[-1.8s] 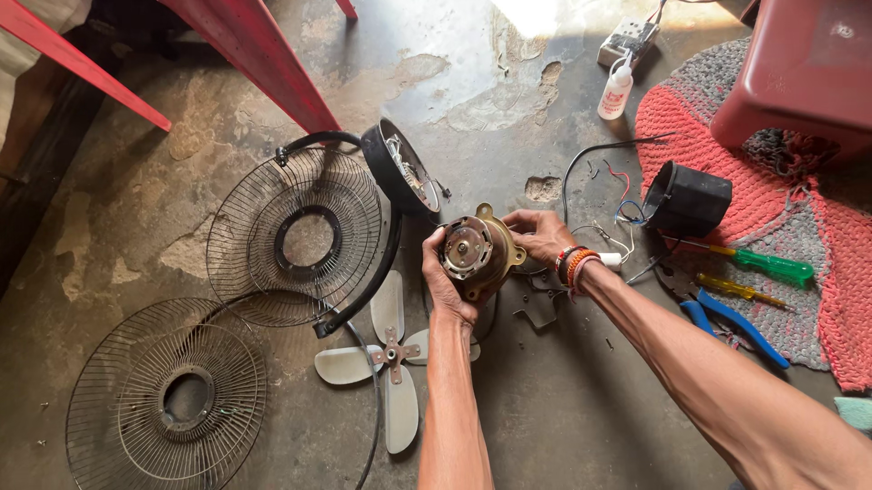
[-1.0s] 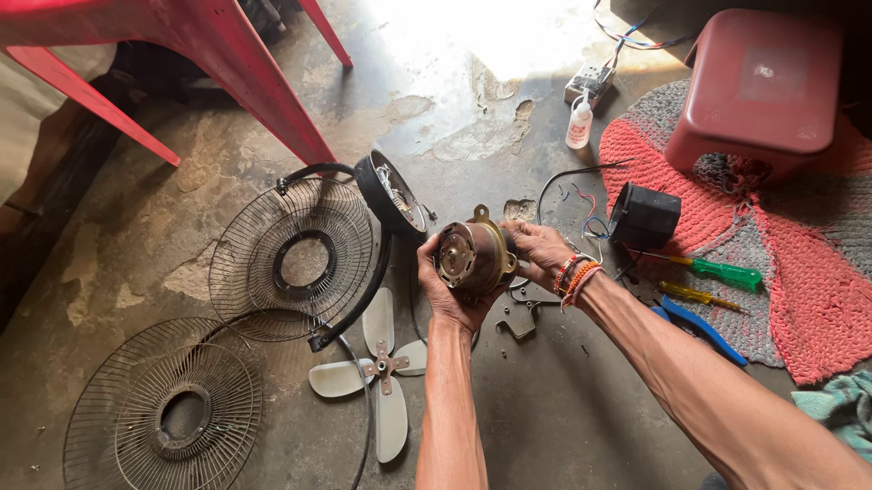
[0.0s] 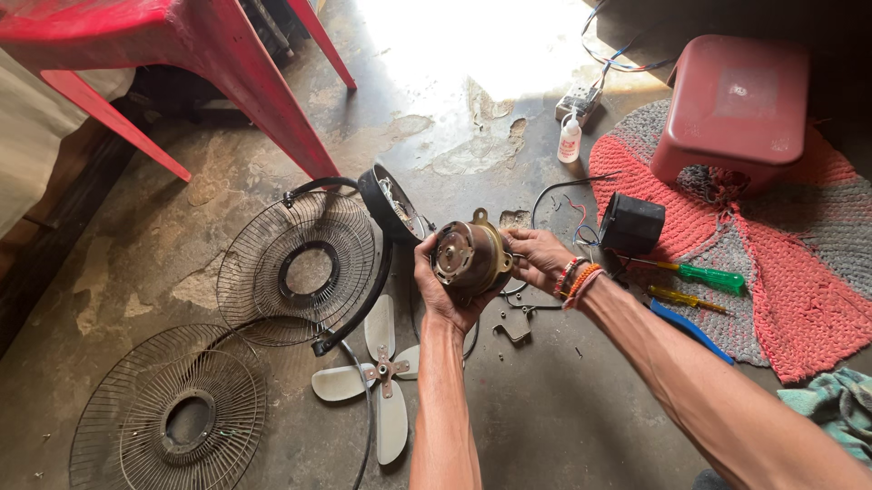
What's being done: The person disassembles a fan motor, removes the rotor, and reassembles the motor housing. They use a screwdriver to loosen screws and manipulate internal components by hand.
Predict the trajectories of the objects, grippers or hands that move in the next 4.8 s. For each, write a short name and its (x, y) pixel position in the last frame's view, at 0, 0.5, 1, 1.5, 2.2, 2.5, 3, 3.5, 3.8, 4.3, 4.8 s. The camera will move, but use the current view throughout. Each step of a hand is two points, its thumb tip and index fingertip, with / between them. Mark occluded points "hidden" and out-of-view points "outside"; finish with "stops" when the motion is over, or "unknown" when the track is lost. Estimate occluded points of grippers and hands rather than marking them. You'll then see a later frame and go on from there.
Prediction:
metal fan motor: (469, 259) (476, 261) (489, 253) (499, 248) (488, 252) (490, 263) (480, 270) (471, 286) stops
left hand: (429, 237)/(480, 232) (438, 234)/(476, 233) (455, 225)/(489, 230) (471, 221)/(499, 226) (457, 228)/(483, 228) (469, 248)/(483, 243) (465, 256)/(466, 253) (457, 277)/(451, 272) (463, 279)/(455, 269) (464, 277)/(455, 269) (456, 277)/(452, 272)
right hand: (500, 237)/(495, 233) (500, 242)/(498, 230) (513, 242)/(514, 224) (522, 233)/(520, 223) (504, 224)/(497, 216) (525, 219)/(506, 219) (519, 257)/(518, 252) (517, 301)/(520, 296) (496, 254)/(494, 249) (478, 254)/(476, 248) (492, 242)/(485, 242)

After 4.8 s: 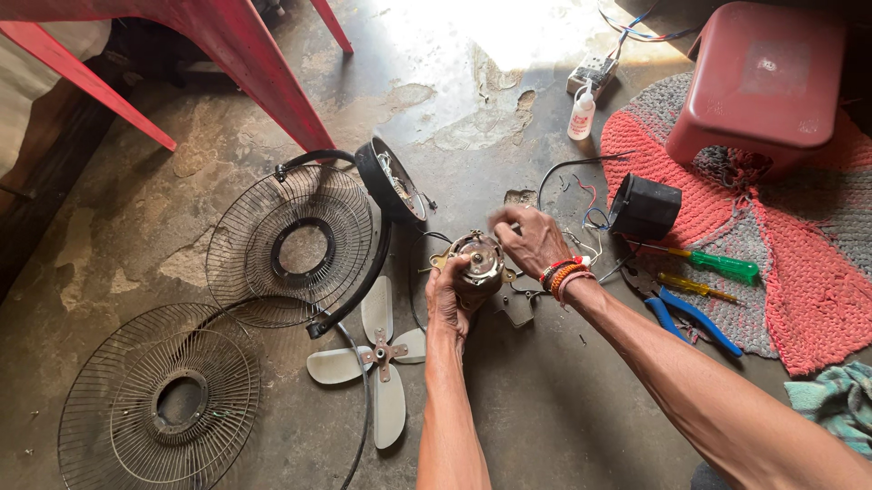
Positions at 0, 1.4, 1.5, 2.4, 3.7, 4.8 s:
right hand: (502, 223)/(494, 223) (494, 241)/(484, 223) (493, 239)/(482, 228) (495, 244)/(483, 222) (489, 242)/(484, 232) (482, 237)/(485, 229)

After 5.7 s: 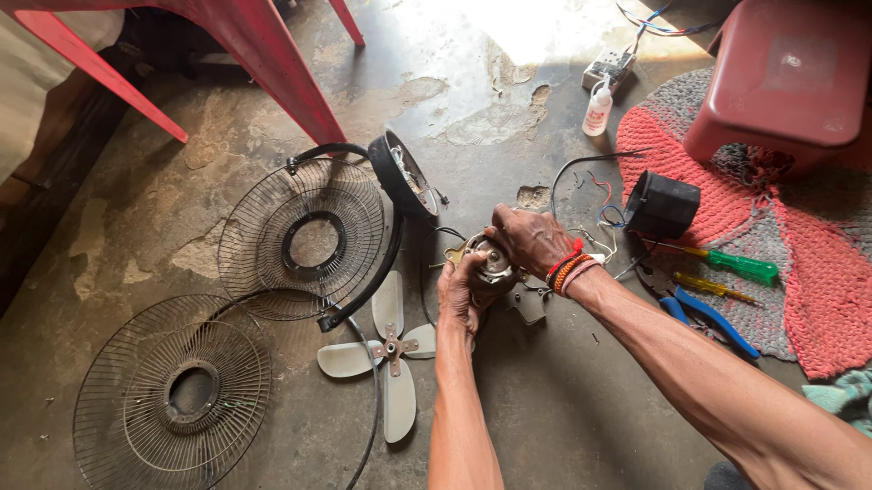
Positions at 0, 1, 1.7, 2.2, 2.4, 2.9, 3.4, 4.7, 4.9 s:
metal fan motor: (489, 264) (480, 247) (417, 257) (416, 252) (418, 253) (435, 247) (448, 241) (465, 229) (474, 226)
long thin metal bolt: hidden hidden hidden (455, 223) (466, 217) (500, 205) (511, 206) hidden hidden
left hand: (478, 256)/(471, 247) (458, 232)/(475, 225) (387, 251)/(405, 241) (381, 256)/(405, 241) (382, 257)/(415, 233) (406, 261)/(451, 227) (412, 250)/(448, 231) (430, 230)/(456, 218) (442, 226)/(462, 212)
right hand: (487, 228)/(501, 223) (515, 207)/(497, 222) (468, 263)/(464, 253) (469, 234)/(466, 225) (465, 230)/(471, 219) (486, 218)/(503, 188) (492, 217)/(510, 194) (509, 219)/(504, 220) (513, 221)/(511, 221)

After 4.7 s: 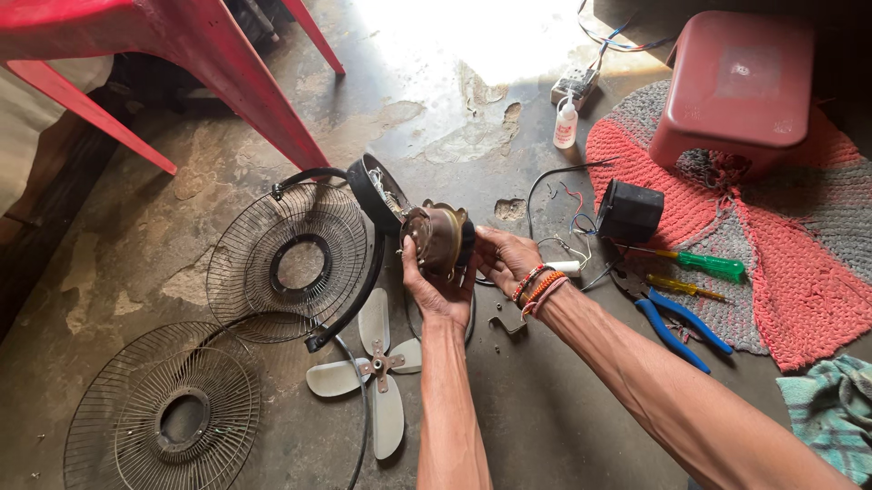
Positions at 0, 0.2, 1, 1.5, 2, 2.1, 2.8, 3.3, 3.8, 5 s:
metal fan motor: (440, 241) (448, 237) (449, 224) (456, 218) (464, 216) (466, 218) (465, 215) (455, 214) (436, 220) (464, 219)
long thin metal bolt: hidden hidden hidden hidden hidden hidden (509, 182) (505, 185) (479, 185) hidden
left hand: (404, 242)/(430, 230) (414, 238)/(435, 224) (419, 222)/(436, 211) (455, 206)/(434, 206) (462, 212)/(434, 219) (464, 212)/(436, 218) (456, 212)/(436, 215) (428, 201)/(440, 205) (393, 207)/(437, 210) (473, 212)/(425, 198)
right hand: (482, 230)/(478, 231) (487, 231)/(485, 231) (491, 217)/(486, 216) (503, 206)/(501, 209) (507, 190)/(500, 199) (510, 185)/(502, 194) (493, 171)/(494, 186) (483, 182)/(495, 183) (481, 177)/(497, 182) (522, 186)/(507, 191)

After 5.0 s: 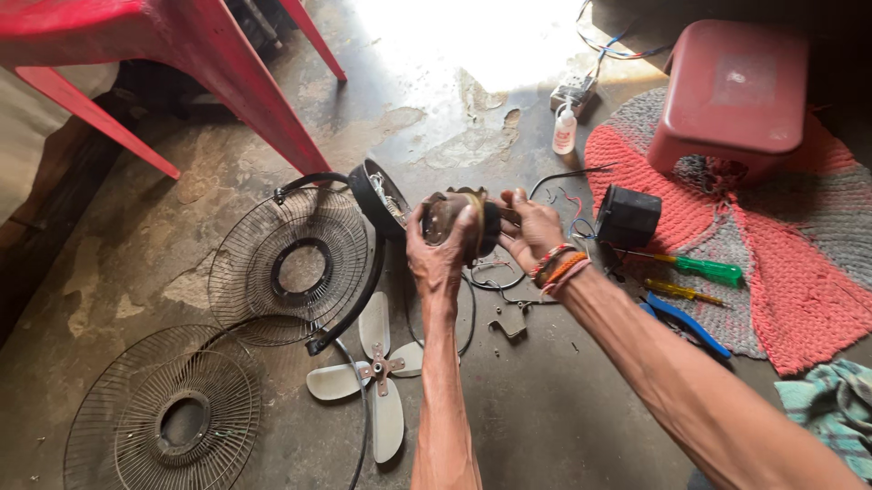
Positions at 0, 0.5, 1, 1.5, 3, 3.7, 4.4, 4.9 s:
metal fan motor: (461, 225) (458, 229) (487, 232) (520, 238) (676, 211) (568, 231) (533, 240) (535, 239)
yellow screwdriver: (684, 293) (684, 293) (684, 293) (684, 293) hidden (498, 175) (516, 187) (524, 188)
left hand: (470, 218)/(422, 204) (474, 215)/(426, 207) (517, 235)/(459, 205) (464, 235)/(455, 231) (662, 275)/(664, 263) (473, 173)/(467, 170) (517, 187)/(509, 172) (531, 194)/(525, 172)
right hand: (519, 192)/(503, 197) (501, 193)/(477, 202) (511, 218)/(479, 211) (545, 217)/(508, 212) (719, 197)/(670, 181) (593, 204)/(551, 198) (545, 221)/(514, 214) (548, 217)/(515, 212)

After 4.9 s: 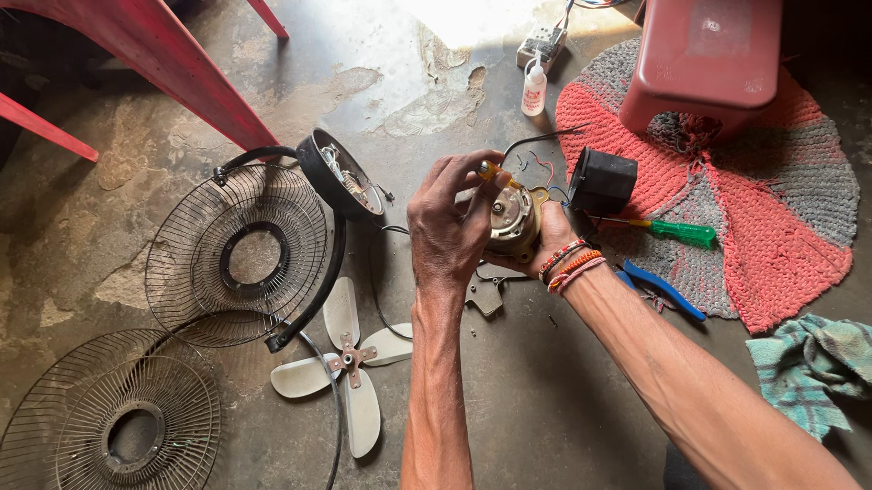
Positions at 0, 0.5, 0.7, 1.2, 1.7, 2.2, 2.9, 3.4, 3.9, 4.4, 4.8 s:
metal fan motor: (510, 220) (514, 218) (516, 219) (517, 215) (516, 203) (515, 201) (514, 200) (516, 186) (511, 183) (478, 172) (481, 177)
yellow screwdriver: (500, 177) (494, 180) (505, 193) (508, 194) (529, 203) (520, 205) (519, 204) (508, 204) (499, 180) (526, 194) (510, 183)
left hand: (505, 177)/(498, 152) (513, 183)/(505, 162) (519, 196)/(514, 175) (508, 195)/(507, 173) (525, 209)/(526, 182) (519, 205)/(519, 178) (514, 208)/(512, 181) (507, 194)/(512, 165) (507, 168)/(501, 140) (519, 185)/(526, 158) (507, 181)/(506, 159)
right hand: (523, 195)/(486, 191) (524, 195)/(491, 191) (525, 194)/(501, 191) (528, 193)/(502, 186) (528, 188)/(504, 175) (526, 184)/(507, 176) (526, 182)/(503, 171) (527, 164)/(503, 163) (522, 168)/(498, 165) (519, 158)/(502, 167) (520, 171)/(500, 166)

